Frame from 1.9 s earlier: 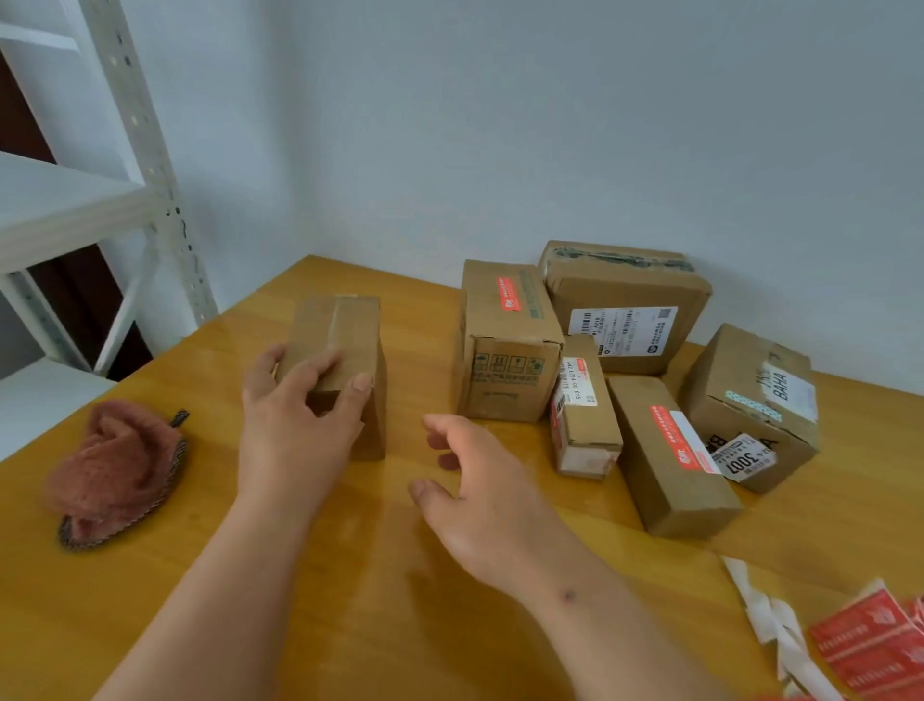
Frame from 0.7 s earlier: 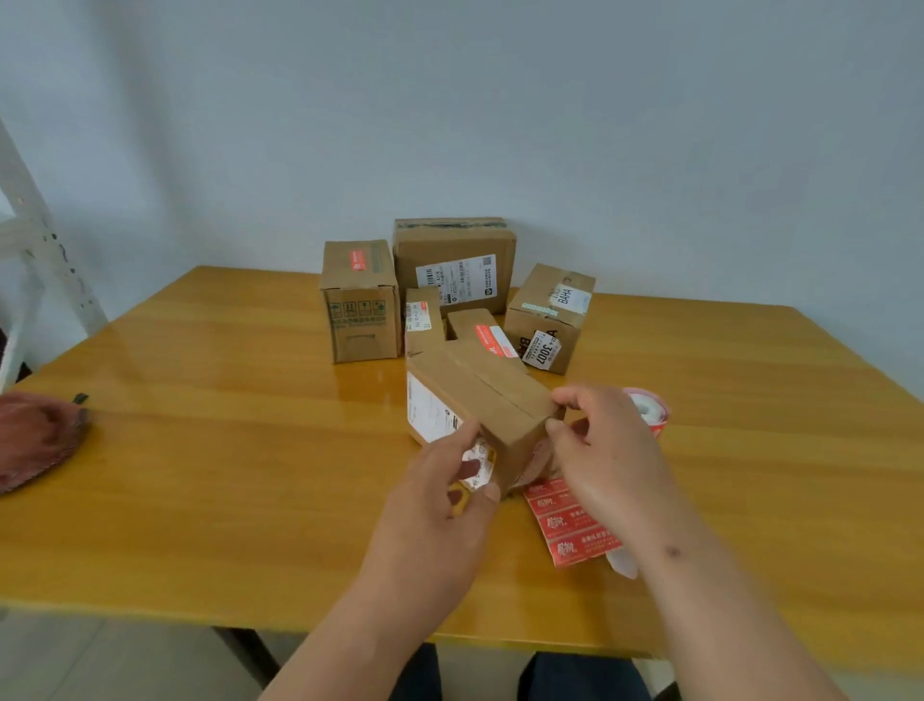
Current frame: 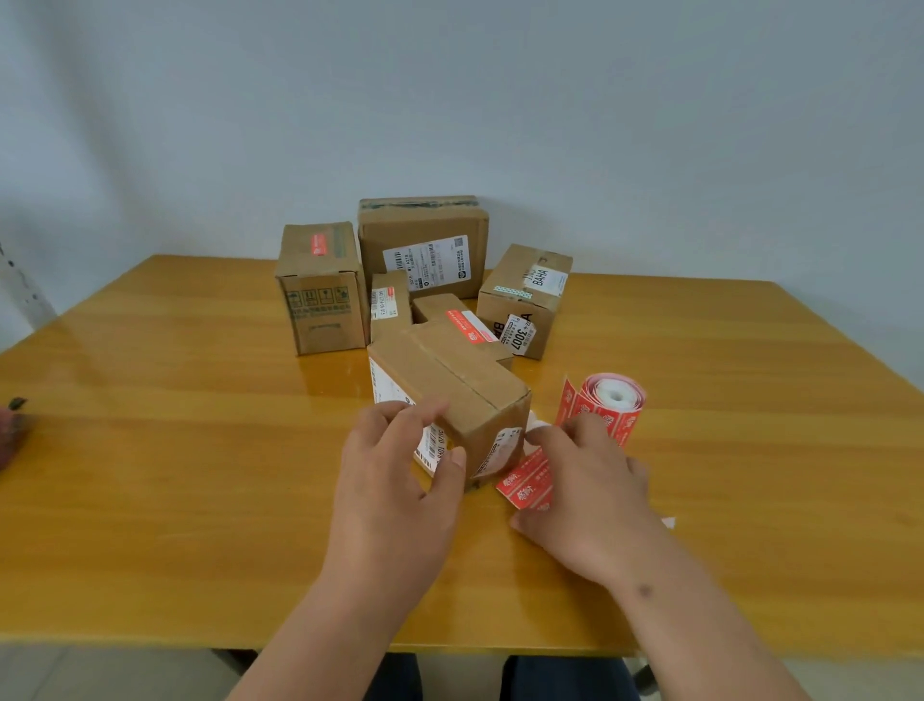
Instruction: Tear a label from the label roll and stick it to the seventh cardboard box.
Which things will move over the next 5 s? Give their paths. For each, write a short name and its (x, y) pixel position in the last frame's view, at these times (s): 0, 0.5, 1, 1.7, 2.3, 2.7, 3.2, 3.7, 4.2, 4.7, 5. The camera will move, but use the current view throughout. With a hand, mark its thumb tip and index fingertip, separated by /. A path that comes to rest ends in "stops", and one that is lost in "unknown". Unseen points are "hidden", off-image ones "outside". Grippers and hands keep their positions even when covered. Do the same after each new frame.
sheet of red labels: (530, 481) (537, 445) (513, 466) (502, 509) (504, 516) (507, 510) (515, 504) (521, 499) (523, 491) (535, 490) (537, 473)
red label sticker: hidden hidden hidden hidden hidden hidden hidden hidden (483, 480) (486, 469) (490, 452)
left hand: (458, 445)/(453, 394) (509, 419)/(509, 400) (499, 419)/(505, 398) (513, 433)/(508, 473) (516, 443)/(517, 481) (511, 432)/(512, 473) (504, 424)/(506, 458) (510, 433)/(515, 426) (504, 442)/(508, 420) (507, 450)/(492, 392) (510, 439)/(488, 380)
right hand: (503, 505)/(521, 424) (491, 535)/(472, 355) (513, 414)/(513, 436) (501, 460)/(528, 477) (513, 471)/(531, 484) (493, 475)/(520, 469) (491, 463)/(527, 477) (502, 461)/(529, 469) (493, 483)/(531, 487) (502, 485)/(535, 467) (499, 475)/(534, 456)

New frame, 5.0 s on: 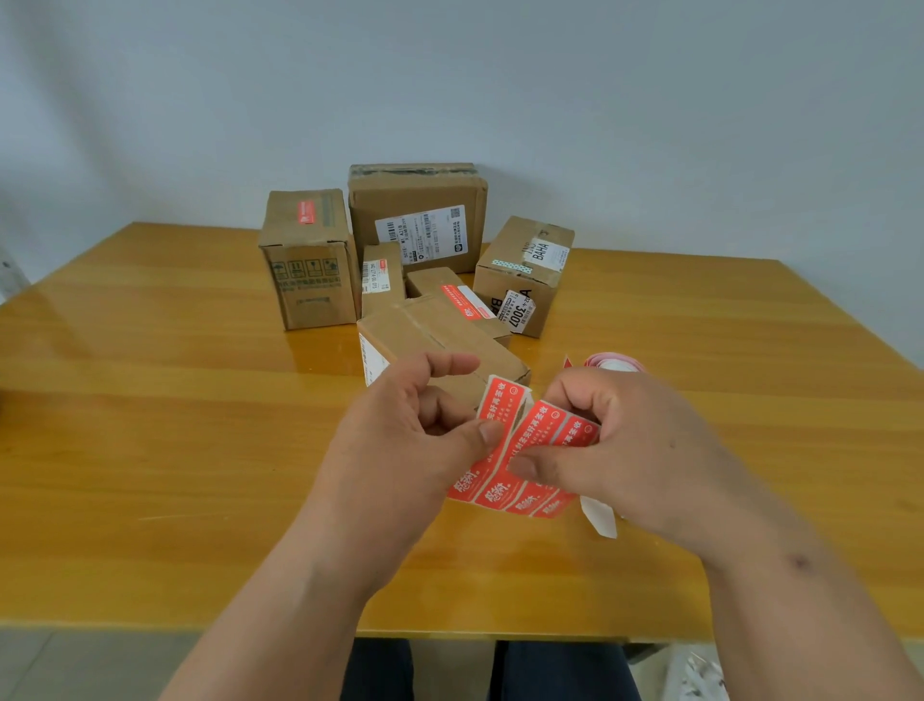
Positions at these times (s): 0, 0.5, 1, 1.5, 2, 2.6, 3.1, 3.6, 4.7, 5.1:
sheet of red labels: (537, 460) (536, 447) (539, 433) (543, 437) (546, 429) (547, 426) (522, 491) stops
red label sticker: (487, 437) (487, 422) (469, 412) (461, 412) (449, 399) (420, 381) (462, 410) (489, 445) (525, 412) (517, 415)
left hand: (509, 424)/(486, 359) (502, 413)/(476, 351) (482, 389)/(456, 340) (470, 387)/(438, 336) (449, 379)/(411, 325) (420, 367)/(379, 317) (455, 379)/(439, 337) (496, 405)/(490, 390) (531, 414)/(542, 415) (526, 407)/(527, 423)
right hand: (496, 461)/(534, 441) (508, 445)/(547, 440) (515, 437)/(547, 414) (517, 437)/(548, 414) (510, 430)/(544, 398) (525, 426)/(550, 394) (550, 391)/(565, 343) (506, 384)/(505, 421) (534, 408)/(519, 436) (517, 412)/(511, 439)

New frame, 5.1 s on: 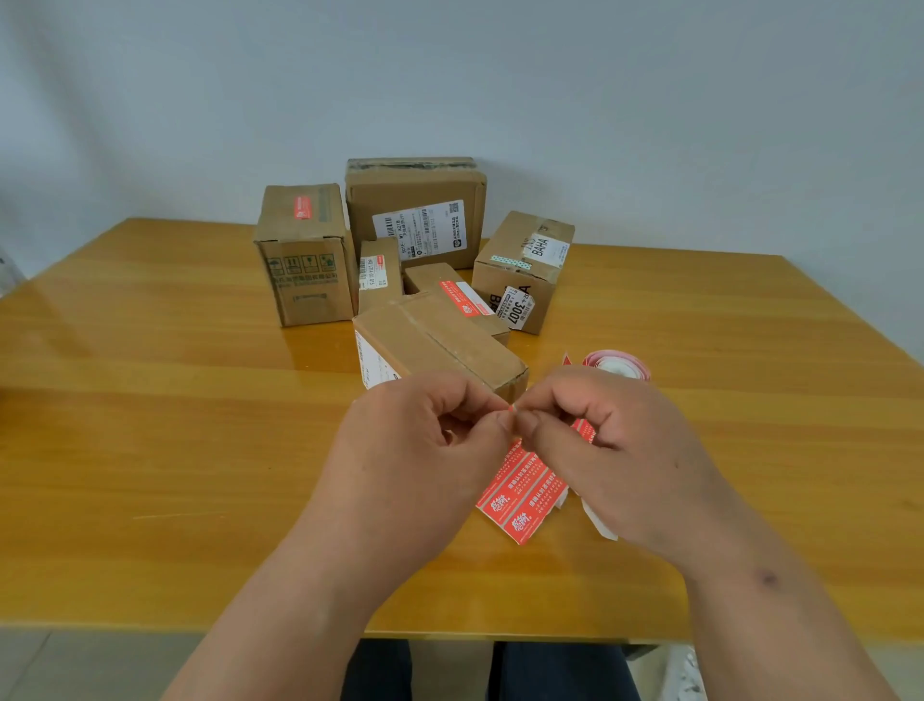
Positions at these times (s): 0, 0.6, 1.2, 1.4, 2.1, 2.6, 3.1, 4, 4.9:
small cardboard box with white shipping label: (439, 347) (439, 347) (439, 347) (439, 347) (439, 347) (432, 386) (427, 397) stops
red label sticker: (514, 415) (456, 386) (504, 394) (490, 391) (477, 322) (480, 313) (445, 332) (436, 364) (439, 367)
white label backing strip: hidden (586, 444) (557, 432) (548, 428) (548, 428) hidden hidden hidden hidden
left hand: (523, 407)/(524, 423) (422, 360)/(437, 370) (465, 412)/(484, 419) (445, 406)/(469, 412) (396, 312)/(397, 298) (372, 338)/(361, 307) (406, 328)/(412, 346) (403, 331)/(398, 330) (423, 336)/(405, 335)
right hand: (513, 412)/(507, 439) (606, 416)/(610, 444) (531, 325)/(499, 380) (500, 366)/(509, 381) (502, 308)/(502, 312) (516, 311)/(507, 312) (472, 309)/(470, 319) (471, 352)/(479, 372) (473, 358)/(480, 373)

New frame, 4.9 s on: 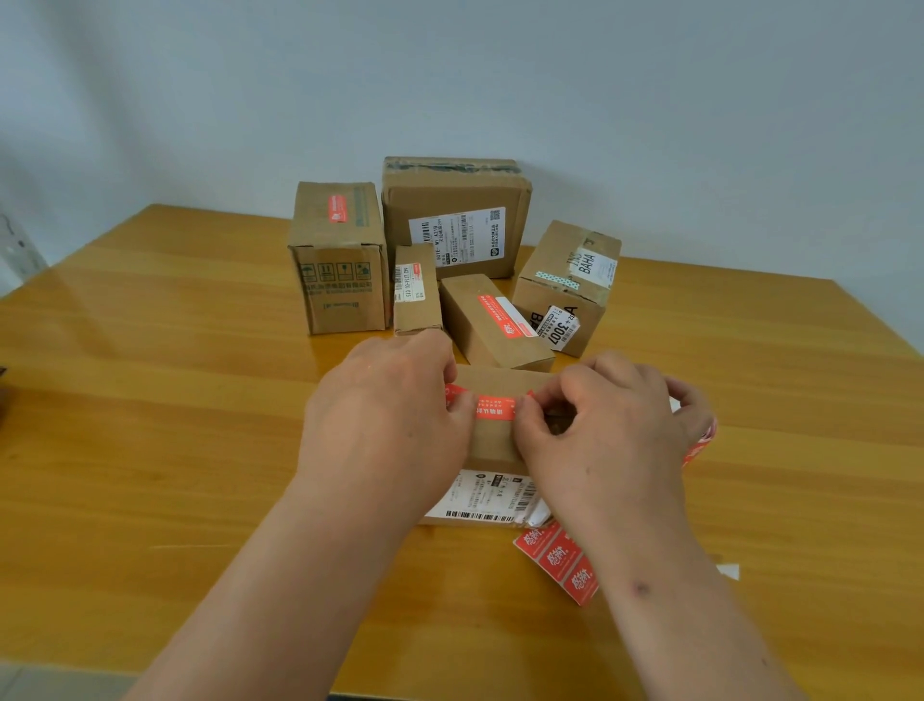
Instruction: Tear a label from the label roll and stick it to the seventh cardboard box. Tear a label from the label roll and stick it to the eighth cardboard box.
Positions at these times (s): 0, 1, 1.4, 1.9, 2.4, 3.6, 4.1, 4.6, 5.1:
small cardboard box with white shipping label: (487, 448) (487, 448) (487, 448) (487, 448) (487, 448) (476, 448) (463, 395) (455, 494) (468, 460)
red label sticker: (491, 406) (498, 407) (487, 407) (487, 407) (487, 409) (487, 409) (461, 459) hidden hidden
left hand: (479, 374)/(460, 373) (464, 360)/(449, 375) (425, 356)/(422, 378) (421, 370)/(428, 353) (427, 385)/(428, 361) (406, 357)/(404, 327) (344, 329)/(364, 366) (342, 368)/(346, 400) (360, 411)/(355, 384)
right hand: (529, 398)/(535, 414) (544, 395)/(550, 390) (556, 395)/(544, 392) (556, 374)/(546, 378) (541, 397)/(539, 383) (568, 367)/(546, 358) (570, 350)/(558, 374) (589, 368)/(554, 424) (584, 423)/(581, 415)

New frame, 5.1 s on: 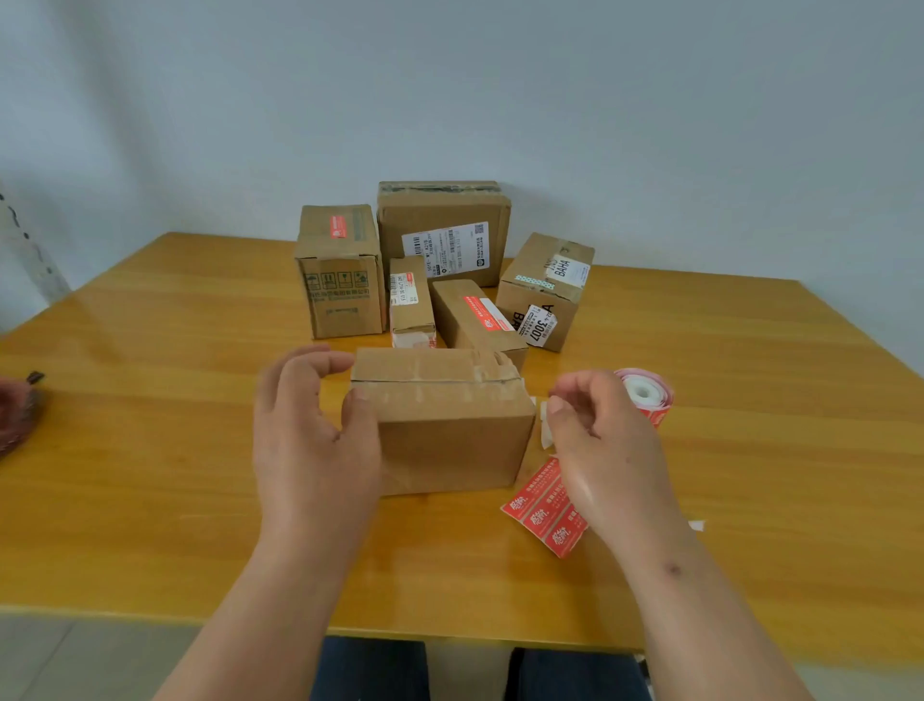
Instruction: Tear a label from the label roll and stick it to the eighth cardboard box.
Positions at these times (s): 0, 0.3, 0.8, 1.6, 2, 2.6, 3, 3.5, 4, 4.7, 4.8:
sheet of red labels: (549, 509) (537, 503) (556, 493) (580, 453) (574, 462) (543, 499) (541, 510) (539, 516) (534, 517) (540, 503) (541, 498)
left hand: (360, 381)/(355, 356) (461, 386)/(460, 347) (500, 419)/(503, 386) (510, 417)/(513, 389) (570, 419)/(562, 436) (545, 430)/(542, 465) (540, 429)/(539, 468) (535, 426)/(530, 471) (532, 424)/(533, 472) (521, 414)/(542, 441) (538, 431)/(542, 450)
right hand: (550, 389)/(548, 383) (500, 518)/(533, 469) (530, 497)/(571, 444) (585, 433)/(588, 446) (572, 424)/(567, 455) (533, 454)/(544, 476) (528, 458)/(551, 484) (529, 455)/(547, 485) (524, 456)/(538, 483) (539, 467)/(538, 468) (531, 463)/(545, 470)

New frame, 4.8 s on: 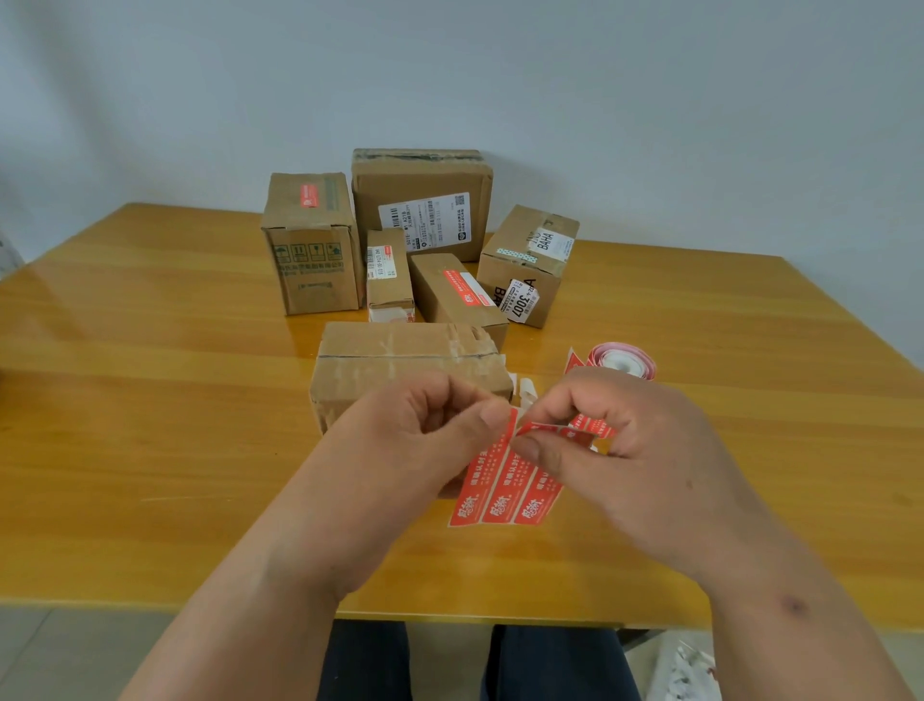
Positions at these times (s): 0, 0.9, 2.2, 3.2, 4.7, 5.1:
sheet of red labels: (513, 476) (524, 471) (538, 447) (549, 414) (556, 390) (569, 374)
red label sticker: hidden (478, 458) (485, 434) (488, 408) (495, 388) (480, 375)
left hand: (510, 406)/(517, 426) (501, 406)/(506, 428) (506, 408)/(511, 418) (503, 398)/(507, 396) (509, 414)/(466, 325) (495, 390)/(436, 307)
right hand: (504, 439)/(519, 446) (492, 442)/(526, 450) (496, 438)/(526, 439) (513, 425)/(502, 398) (524, 417)/(507, 397) (536, 409)/(521, 386)

